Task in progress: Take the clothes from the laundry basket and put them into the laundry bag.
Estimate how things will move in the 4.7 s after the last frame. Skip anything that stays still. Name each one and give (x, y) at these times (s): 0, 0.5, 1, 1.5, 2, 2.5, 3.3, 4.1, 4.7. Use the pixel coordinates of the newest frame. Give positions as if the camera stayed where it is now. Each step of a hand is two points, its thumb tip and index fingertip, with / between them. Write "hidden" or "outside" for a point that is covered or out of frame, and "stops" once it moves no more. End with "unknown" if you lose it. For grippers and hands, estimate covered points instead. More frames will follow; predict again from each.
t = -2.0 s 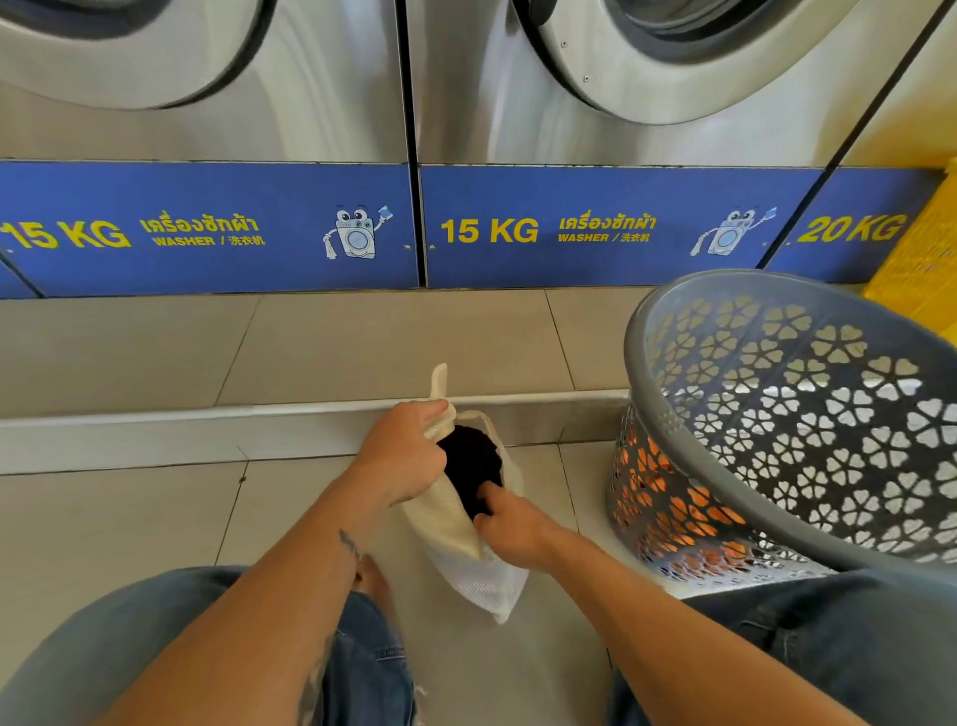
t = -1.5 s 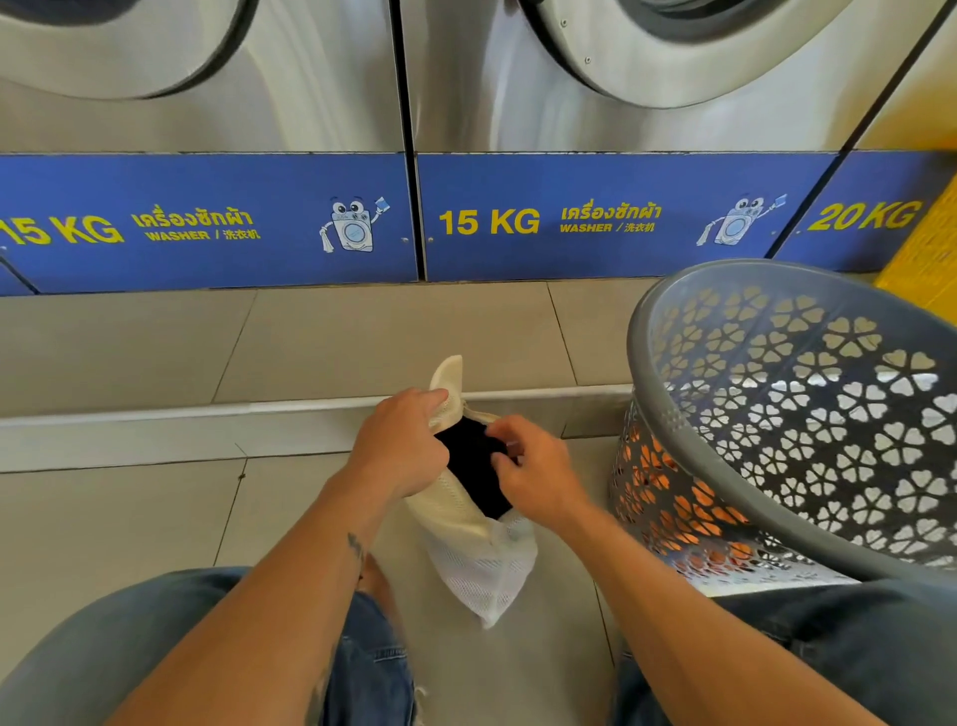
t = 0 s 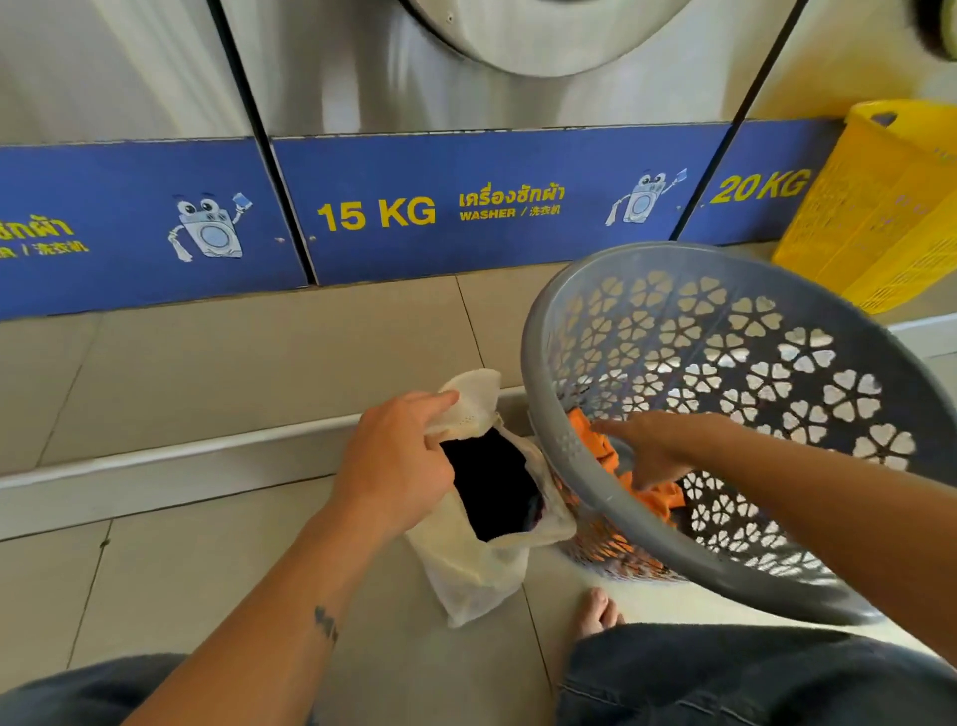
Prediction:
white mesh laundry bag: (476, 539) (477, 513) (477, 507) (477, 547) (336, 584) (379, 590) (399, 577) (352, 564) (371, 564)
orange garment: (621, 482) (631, 496) (642, 509) (634, 414) (460, 434) (526, 421) (515, 443) (504, 450) (471, 454)
left hand: (430, 441)/(457, 386) (454, 442)/(459, 389) (453, 431)/(461, 375) (427, 443)/(433, 402) (357, 383)/(373, 326) (375, 403)/(397, 320) (364, 382)/(392, 305) (355, 429)/(400, 336) (308, 365)/(342, 260)

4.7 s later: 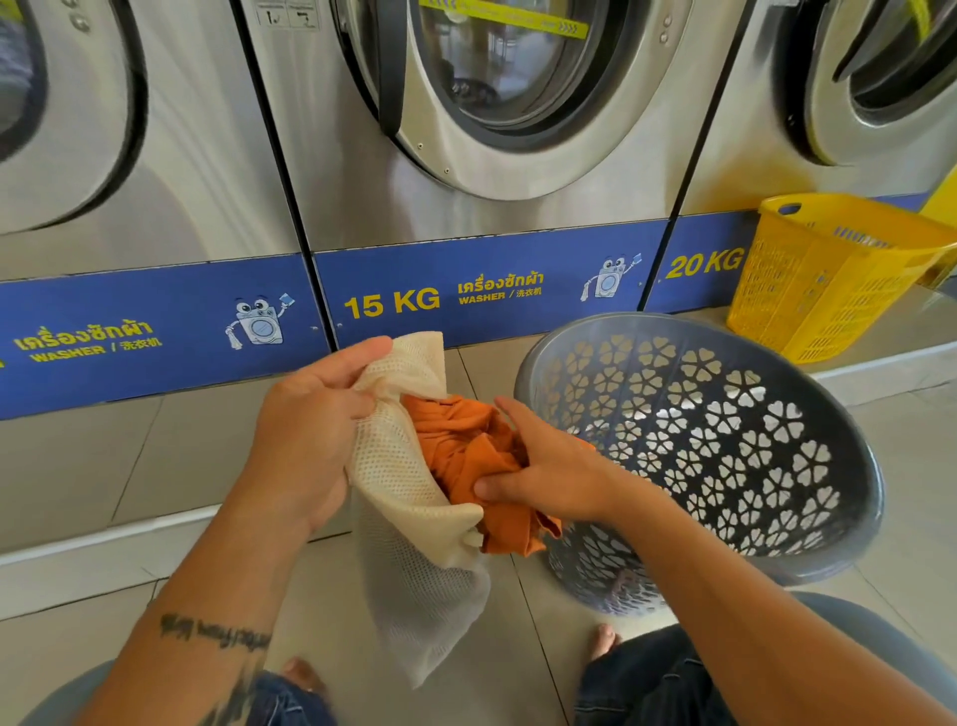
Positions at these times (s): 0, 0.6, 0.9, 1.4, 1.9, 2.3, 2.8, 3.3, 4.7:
white mesh laundry bag: (416, 531) (364, 587) (374, 602) (388, 682) (378, 680) (375, 678) (375, 679) (366, 671) (323, 670)
orange garment: (478, 467) (423, 535) (430, 540) (411, 605) (378, 610) (405, 603) (404, 604) (375, 584) (358, 616)
left hand: (373, 401)/(394, 336) (374, 468)/(403, 407) (366, 496)/(391, 435) (340, 546)/(351, 505) (339, 571)/(347, 500) (347, 577)/(367, 498) (348, 587)/(376, 506) (325, 569)/(347, 496) (310, 569)/(331, 511)
right hand: (469, 489)/(482, 407) (405, 525)/(371, 510) (425, 549)/(387, 508) (399, 654)/(410, 561) (383, 605)/(354, 558) (411, 606)/(394, 555) (408, 602)/(401, 546) (364, 627)/(350, 609) (355, 680)/(344, 663)

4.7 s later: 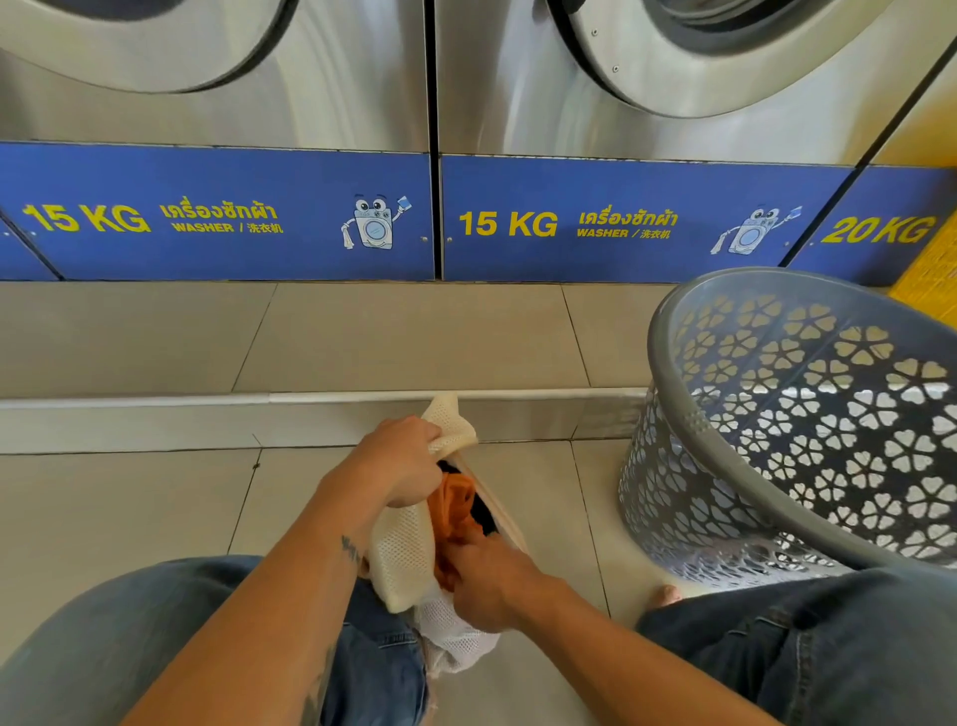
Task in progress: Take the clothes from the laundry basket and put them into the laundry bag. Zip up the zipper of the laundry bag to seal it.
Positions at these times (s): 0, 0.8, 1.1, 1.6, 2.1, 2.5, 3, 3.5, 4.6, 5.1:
white mesh laundry bag: (426, 561) (434, 568) (433, 549) (428, 555) (433, 565) (438, 582) (439, 598) (432, 566) (439, 575) (442, 571)
black garment: (481, 513) (485, 520) (487, 522) (491, 531) (498, 544) (501, 545) hidden hidden hidden hidden
orange garment: (452, 521) (441, 527) (450, 527) (448, 534) (460, 561) (474, 591) (478, 605) hidden hidden hidden
left hand: (424, 469)/(442, 419) (417, 468)/(438, 425) (420, 471)/(438, 426) (422, 472)/(435, 430) (464, 405)/(470, 391) (466, 462)/(467, 461) (458, 495)/(471, 499) (378, 443)/(388, 440) (428, 479)/(448, 466) (457, 570)/(463, 573)
right hand: (447, 577)/(434, 558) (457, 531)/(428, 519) (506, 449)/(482, 440) (449, 457)/(438, 464) (482, 461)/(469, 465) (498, 476)/(495, 473) (488, 500)/(489, 497) (514, 514)/(506, 516) (487, 581)/(482, 578) (497, 566)/(493, 562)

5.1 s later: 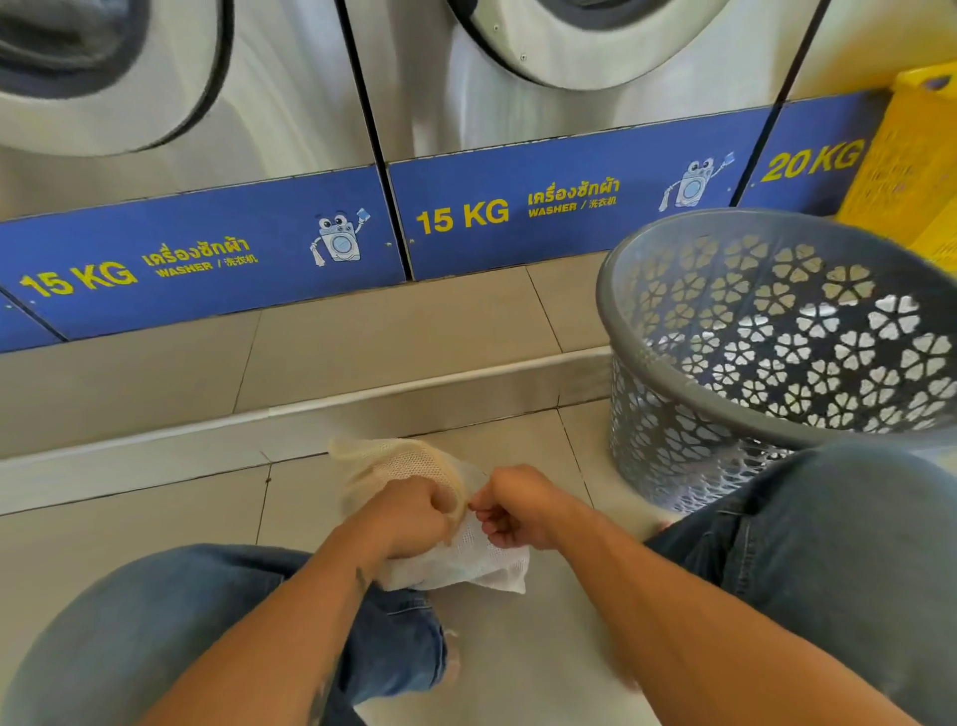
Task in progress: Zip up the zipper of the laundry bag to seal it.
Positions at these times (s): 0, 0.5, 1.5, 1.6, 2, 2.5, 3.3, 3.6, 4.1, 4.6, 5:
white mesh laundry bag: (434, 524) (433, 531) (423, 520) (423, 518) (417, 525) (411, 518) (410, 528) (424, 526) stops
left hand: (447, 521)/(454, 524) (451, 486)/(445, 505) (466, 532)/(477, 496) (463, 531)/(476, 495) (465, 542)/(475, 499) (464, 508)/(471, 491) (460, 517)/(469, 494) (458, 514)/(468, 494) (458, 517)/(460, 518) (462, 503)/(462, 517) (454, 506)/(459, 512)
right hand: (482, 512)/(478, 509) (474, 532)/(471, 534) (482, 528)/(475, 527) (481, 527)/(475, 525) (483, 534)/(473, 529) (477, 535)/(459, 532) (471, 544)/(465, 537) (480, 533)/(468, 539) (482, 532)/(468, 535) (482, 533)/(466, 525) (474, 530)/(452, 515)

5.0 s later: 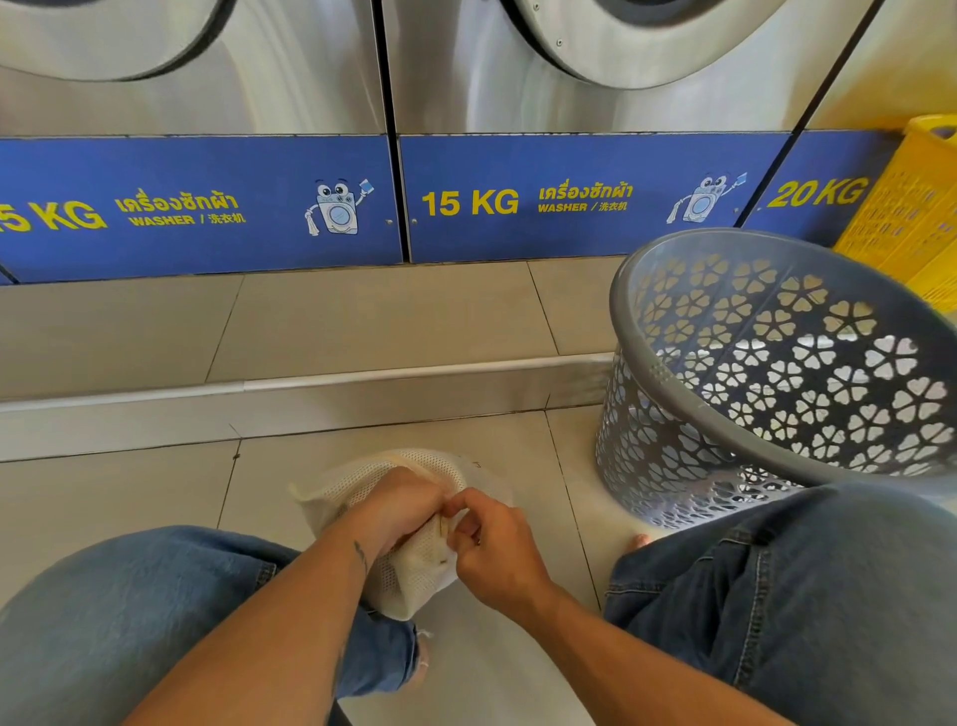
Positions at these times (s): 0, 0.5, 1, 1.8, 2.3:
white mesh laundry bag: (404, 527) (406, 521) (411, 512) (412, 513) (430, 545)
left hand: (442, 506)/(446, 512) (432, 500)/(438, 485) (427, 477)/(428, 460) (419, 450)/(432, 443) (430, 539)/(392, 504)
right hand: (462, 533)/(440, 515) (440, 557)/(431, 535) (447, 553)/(432, 513) (456, 542)/(461, 521) (468, 467)/(488, 445)

